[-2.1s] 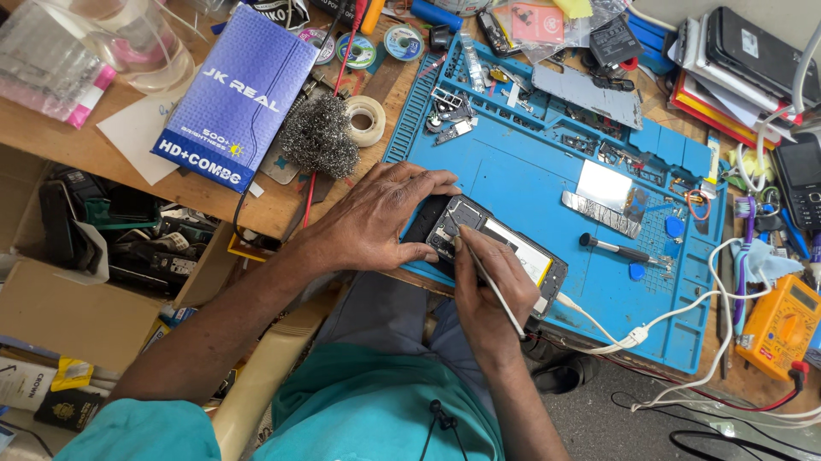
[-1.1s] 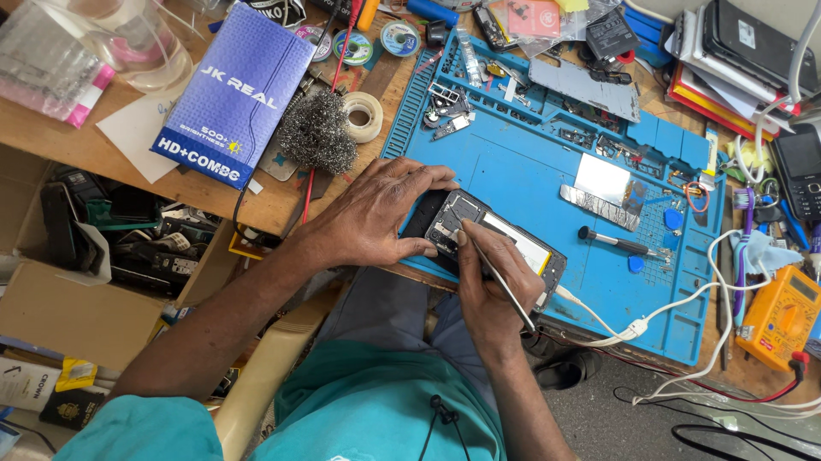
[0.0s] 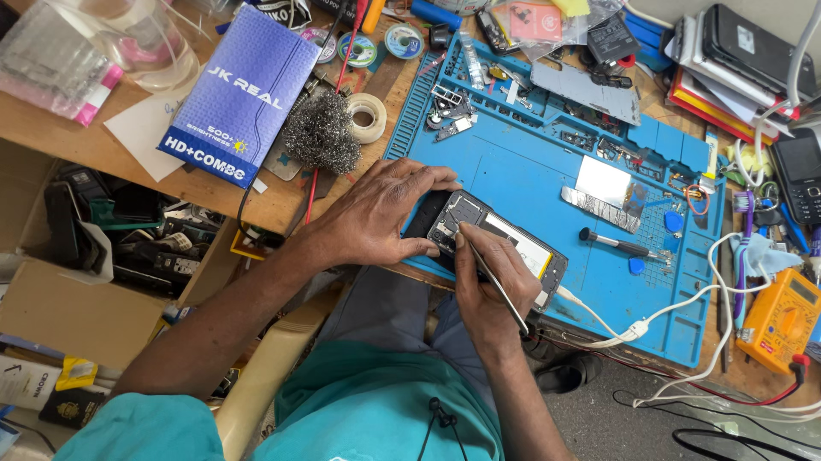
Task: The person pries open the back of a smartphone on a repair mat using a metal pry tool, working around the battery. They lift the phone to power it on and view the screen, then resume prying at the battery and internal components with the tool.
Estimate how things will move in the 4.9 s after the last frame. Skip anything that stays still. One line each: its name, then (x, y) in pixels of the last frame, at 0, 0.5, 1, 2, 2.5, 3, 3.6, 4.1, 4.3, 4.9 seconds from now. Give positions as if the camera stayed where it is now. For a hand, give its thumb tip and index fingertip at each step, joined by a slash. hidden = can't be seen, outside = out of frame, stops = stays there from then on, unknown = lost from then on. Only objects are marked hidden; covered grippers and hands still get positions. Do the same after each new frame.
metal tweezers pry tool: (493, 278) (526, 283) (572, 257) (538, 222) (527, 256) (524, 260) (520, 252) (501, 272) (515, 256) (491, 287)
opened smartphone with exposed battery: (498, 250) (504, 241) (506, 251) (495, 241) (488, 238) (485, 242) (479, 246) (480, 243) (479, 244) (487, 242)
left hand: (431, 256)/(453, 179) (442, 232)/(446, 221) (447, 268)/(465, 171) (446, 252)/(463, 165) (442, 249)/(459, 164) (441, 251)/(458, 169) (439, 256)/(453, 176) stops
right hand: (460, 239)/(465, 224) (482, 252)/(483, 238) (526, 234)/(527, 220) (494, 205)/(492, 191) (492, 223)/(491, 206) (498, 236)/(484, 210) (488, 223)/(478, 203) (462, 236)/(452, 220) (470, 228)/(461, 209) (447, 255)/(438, 240)

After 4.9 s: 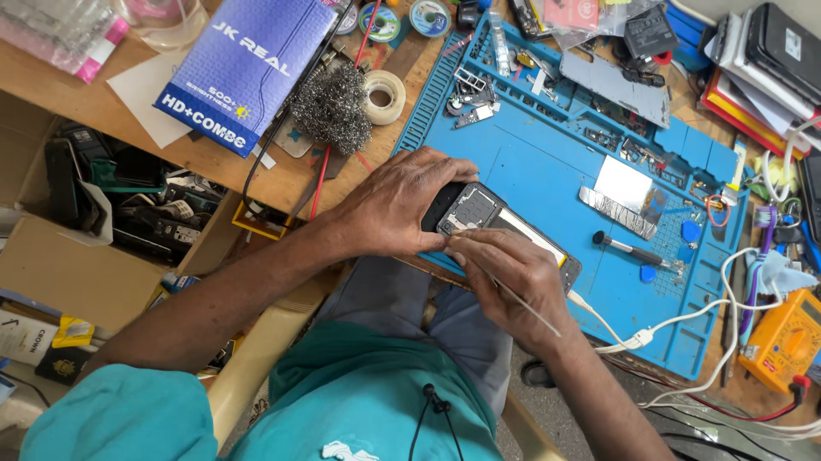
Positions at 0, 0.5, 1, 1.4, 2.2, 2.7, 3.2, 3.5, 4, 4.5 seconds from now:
metal tweezers pry tool: (507, 289) (509, 286) (522, 270) (527, 277) (514, 285) (515, 287) (521, 280) (508, 269) (522, 281) (523, 279)
right hand: (462, 252)/(454, 235) (469, 253)/(460, 234) (473, 249)/(467, 235) (477, 257)/(471, 241) (464, 257)/(457, 239) stops

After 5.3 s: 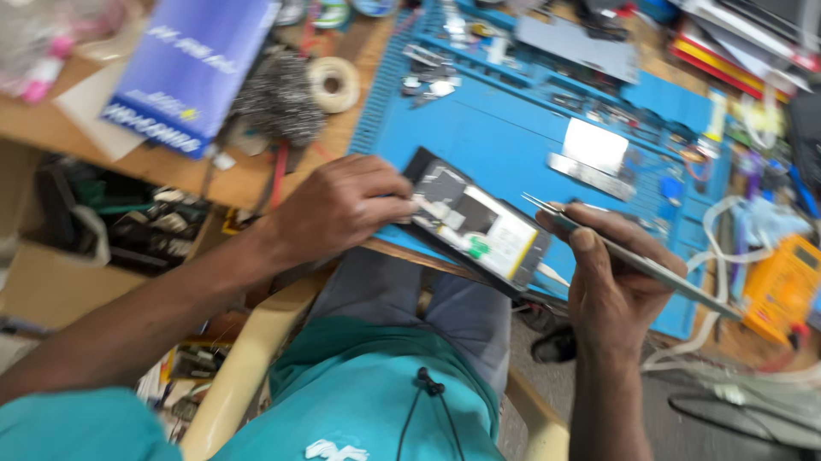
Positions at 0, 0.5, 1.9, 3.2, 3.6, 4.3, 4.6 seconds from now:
metal tweezers pry tool: (635, 260) (761, 369) (536, 279) (549, 297) (552, 295) (645, 407) (636, 402)
opened smartphone with exposed battery: (477, 224) (499, 229) (480, 230) (503, 246) (502, 248) (505, 236) (505, 236)
left hand: (391, 217)/(405, 208) (408, 219)/(429, 215) (388, 169)/(378, 161) (427, 222)/(422, 204) (415, 203)/(403, 198) (479, 312)/(510, 255) (470, 316)/(463, 311)
right hand: (580, 229)/(580, 215) (725, 329)/(714, 316) (487, 292)/(521, 239) (511, 305)/(544, 251) (510, 306)/(546, 251) (636, 395)/(556, 325) (617, 389)/(543, 342)

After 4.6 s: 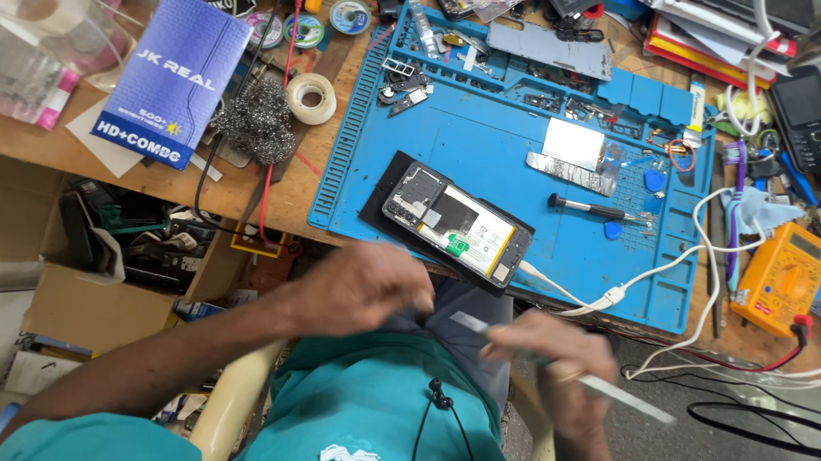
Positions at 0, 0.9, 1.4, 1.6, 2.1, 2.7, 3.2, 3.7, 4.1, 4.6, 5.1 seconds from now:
metal tweezers pry tool: (584, 378) (557, 244) (544, 255) (523, 240) (507, 217) (585, 257) (596, 250) (605, 253) (619, 255) (610, 263) (613, 257)
opened smartphone with exposed battery: (457, 224) (454, 221) (449, 217) (447, 215) (441, 209) (451, 209) (462, 213) (465, 216) (468, 214) (467, 219) (471, 226)
left hand: (429, 303)/(425, 300) (438, 258)/(464, 215) (433, 250)/(459, 209) (431, 247)/(454, 207) (425, 235)/(453, 205) (434, 243)/(461, 200) (436, 247)/(465, 208) (440, 250)/(469, 209) (442, 249)/(471, 209) (447, 254)/(472, 214) (449, 257)/(475, 218)
right hand: (563, 364)/(500, 326) (505, 225)/(499, 207) (505, 235)/(482, 210) (497, 224)/(469, 200) (479, 209)/(456, 186) (530, 234)/(515, 214) (551, 237)/(538, 221) (559, 243)/(547, 228) (568, 243)/(555, 231) (559, 248)/(546, 234) (563, 247)/(548, 234)

